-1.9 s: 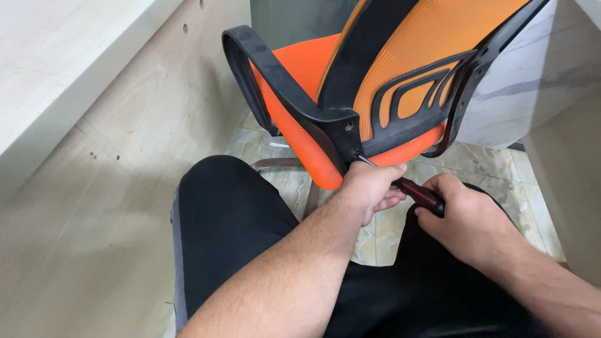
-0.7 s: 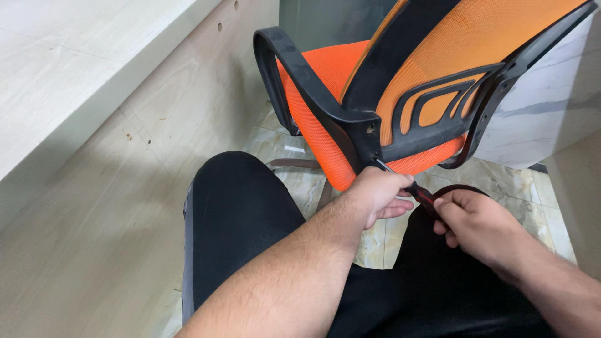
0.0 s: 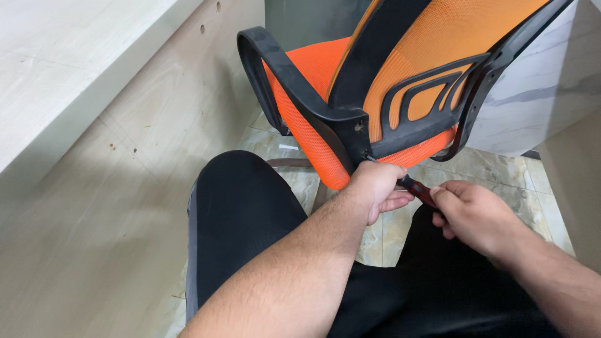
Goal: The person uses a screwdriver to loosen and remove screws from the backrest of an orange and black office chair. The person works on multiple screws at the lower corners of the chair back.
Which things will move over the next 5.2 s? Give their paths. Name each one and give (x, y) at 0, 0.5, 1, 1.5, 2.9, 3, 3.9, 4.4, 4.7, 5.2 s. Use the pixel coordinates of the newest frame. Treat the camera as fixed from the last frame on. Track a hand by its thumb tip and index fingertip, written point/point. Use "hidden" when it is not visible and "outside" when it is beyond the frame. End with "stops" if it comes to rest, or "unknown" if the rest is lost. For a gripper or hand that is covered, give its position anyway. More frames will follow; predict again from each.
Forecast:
left hand: (402, 169)/(404, 175) (408, 167)/(407, 173) (411, 164)/(408, 170) (400, 169)/(401, 172) (413, 163)/(417, 169) (412, 162)/(413, 169) (406, 169)/(398, 172) (403, 171)/(391, 170) (405, 168)/(394, 172) (405, 167)/(399, 174)
right hand: (434, 195)/(429, 206) (427, 205)/(438, 208) (428, 209)/(441, 197) (426, 201)/(435, 205) (438, 186)/(441, 205) (433, 197)/(447, 198) (427, 198)/(435, 215) (424, 196)/(430, 215) (426, 204)/(440, 204) (427, 200)/(437, 213)

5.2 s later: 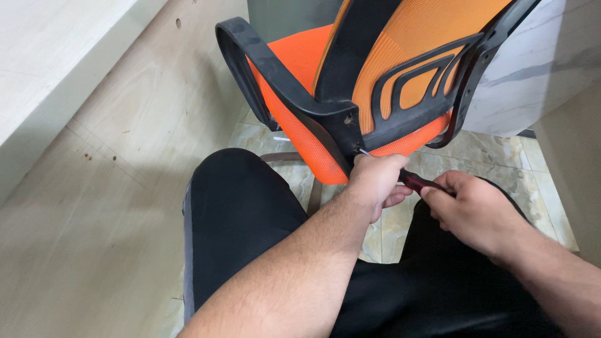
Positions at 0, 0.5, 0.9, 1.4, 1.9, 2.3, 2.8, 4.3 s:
left hand: (403, 161)/(396, 168) (402, 159)/(391, 163) (404, 157)/(398, 163) (407, 158)/(400, 164) (411, 154)/(409, 164) (417, 156)/(413, 169) (422, 157)/(419, 172) (418, 157)/(416, 167)
right hand: (426, 194)/(437, 206) (425, 190)/(430, 204) (430, 202)/(442, 195) (431, 199)/(444, 194) (427, 180)/(436, 198) (433, 190)/(449, 188) (436, 186)/(450, 185) (433, 174)/(422, 193)

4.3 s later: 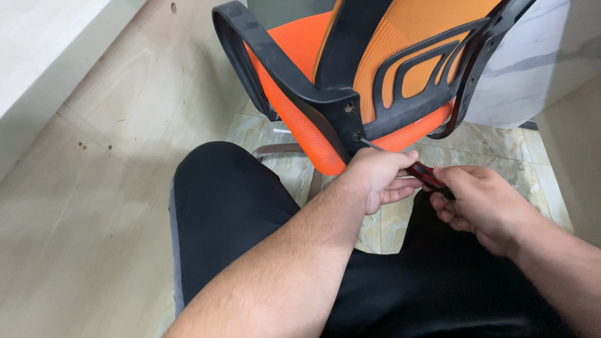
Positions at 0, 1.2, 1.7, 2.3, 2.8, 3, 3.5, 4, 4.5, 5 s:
left hand: (417, 149)/(415, 159) (409, 142)/(406, 157) (406, 141)/(403, 157) (408, 143)/(404, 159) (408, 139)/(402, 158) (407, 141)/(406, 155) (407, 146)/(404, 154) (407, 148)/(405, 149) (403, 146)/(401, 153) (403, 144)/(400, 153)
right hand: (432, 167)/(421, 186) (430, 188)/(445, 163) (430, 191)/(445, 171) (439, 182)/(450, 190) (434, 182)/(450, 188) (429, 175)/(432, 189) (435, 170)/(438, 191) (433, 173)/(437, 187) (433, 172)/(429, 189) (433, 169)/(429, 181)

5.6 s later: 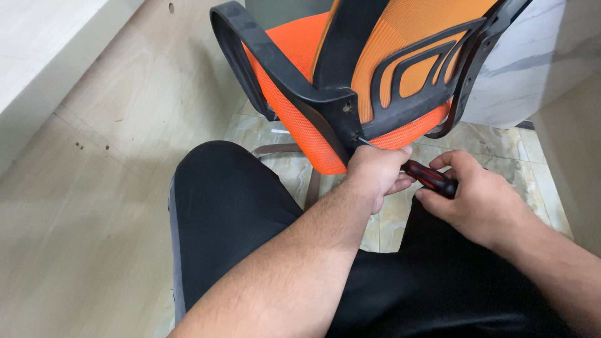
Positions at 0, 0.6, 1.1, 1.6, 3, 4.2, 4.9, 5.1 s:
red and black screwdriver: (410, 168) (410, 166) (410, 165) (410, 164) (412, 165) (407, 140) (419, 152) (419, 148)
left hand: (407, 148)/(405, 156) (413, 146)/(406, 158) (410, 145)/(404, 157) (408, 144)/(404, 159) (406, 146)/(401, 150) (347, 91)/(324, 120) (400, 122)/(408, 139) (401, 124)/(403, 139)
right hand: (426, 197)/(442, 171) (428, 196)/(439, 169) (427, 194)/(439, 165) (429, 196)/(442, 166) (435, 165)/(423, 184) (433, 170)/(435, 157) (441, 187)/(454, 157) (442, 177)/(457, 165)

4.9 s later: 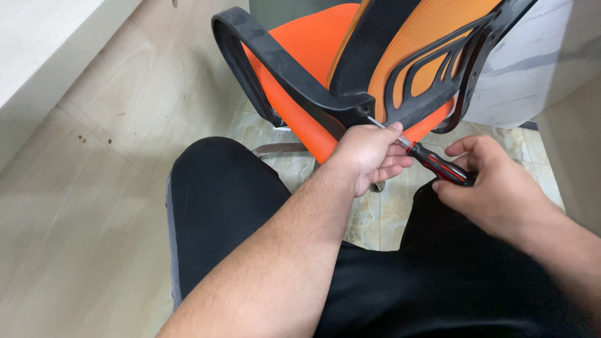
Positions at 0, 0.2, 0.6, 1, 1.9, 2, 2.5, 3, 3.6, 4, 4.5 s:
red and black screwdriver: (419, 152) (419, 149) (416, 150) (411, 152) (408, 147) (408, 148) (408, 152) (407, 152) (402, 156) (407, 157) (408, 153)
left hand: (400, 122)/(408, 140) (401, 124)/(403, 139) (402, 123)/(403, 136) (397, 124)/(400, 140) (356, 111)/(325, 128) (356, 112)/(327, 129) (359, 112)/(324, 123) (392, 130)/(397, 143) (393, 134)/(394, 146) (399, 140)/(400, 148) (400, 139)/(399, 147)
right hand: (441, 188)/(454, 157) (441, 178)/(456, 166) (437, 183)/(449, 158) (436, 165)/(430, 165) (423, 172)/(425, 153) (423, 172)/(426, 152) (426, 178)/(420, 163) (430, 167)/(426, 166) (427, 194)/(434, 169) (441, 169)/(426, 173) (432, 175)/(427, 168)

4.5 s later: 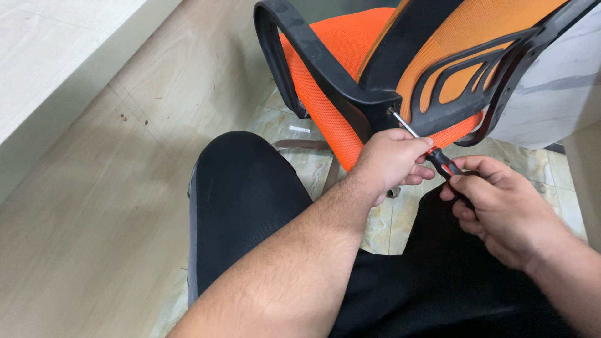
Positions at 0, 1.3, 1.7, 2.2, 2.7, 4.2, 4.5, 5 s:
left hand: (428, 142)/(425, 151) (441, 140)/(435, 153) (444, 146)/(433, 160) (432, 139)/(426, 152) (444, 144)/(433, 160) (445, 146)/(435, 162) (442, 146)/(429, 161) (445, 145)/(429, 161)
right hand: (457, 181)/(452, 174) (459, 164)/(439, 174) (466, 173)/(456, 184) (456, 167)/(438, 181) (460, 168)/(441, 171) (456, 169)/(437, 179) (459, 181)/(451, 182) (464, 181)/(453, 182)

